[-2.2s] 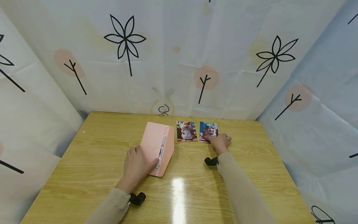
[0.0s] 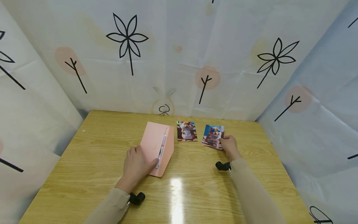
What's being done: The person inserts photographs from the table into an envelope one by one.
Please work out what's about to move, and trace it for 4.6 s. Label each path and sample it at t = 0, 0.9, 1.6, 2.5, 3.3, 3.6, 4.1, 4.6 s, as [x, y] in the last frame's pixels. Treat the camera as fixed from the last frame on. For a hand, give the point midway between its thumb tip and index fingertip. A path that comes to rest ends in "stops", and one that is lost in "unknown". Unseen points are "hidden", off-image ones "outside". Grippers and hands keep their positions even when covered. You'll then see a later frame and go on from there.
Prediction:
blue photo of animal in sunglasses: [213, 137] [208, 130] [197, 127] [185, 130] [176, 138] [173, 142] [170, 148] [167, 148]
right hand: [221, 140] [216, 132] [204, 131] [192, 136] [183, 144] [180, 147] [176, 152] [174, 144]

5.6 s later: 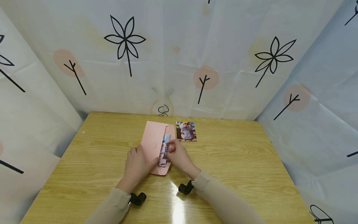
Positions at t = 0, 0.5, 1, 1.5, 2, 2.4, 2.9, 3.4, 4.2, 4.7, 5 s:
right hand: [167, 149] [165, 150] [164, 149] [167, 147] [175, 140] [183, 133] [189, 129] [190, 132] [190, 136] [193, 139] [196, 140]

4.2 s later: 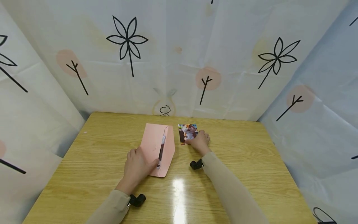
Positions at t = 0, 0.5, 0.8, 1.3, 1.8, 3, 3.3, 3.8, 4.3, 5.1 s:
photo of animal in white outfit: [189, 134] [192, 136] [194, 137] [195, 138] [195, 133] [180, 133] [178, 135] [178, 136] [177, 139] [171, 148]
right hand: [192, 137] [195, 140] [198, 141] [202, 142] [202, 137] [185, 141] [183, 144] [184, 145] [182, 147] [176, 154]

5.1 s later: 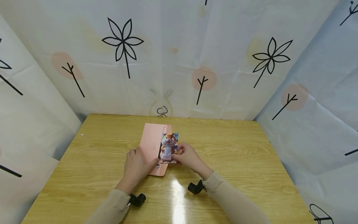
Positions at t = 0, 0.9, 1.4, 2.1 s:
right hand: [173, 154] [167, 148] [164, 150] [162, 150]

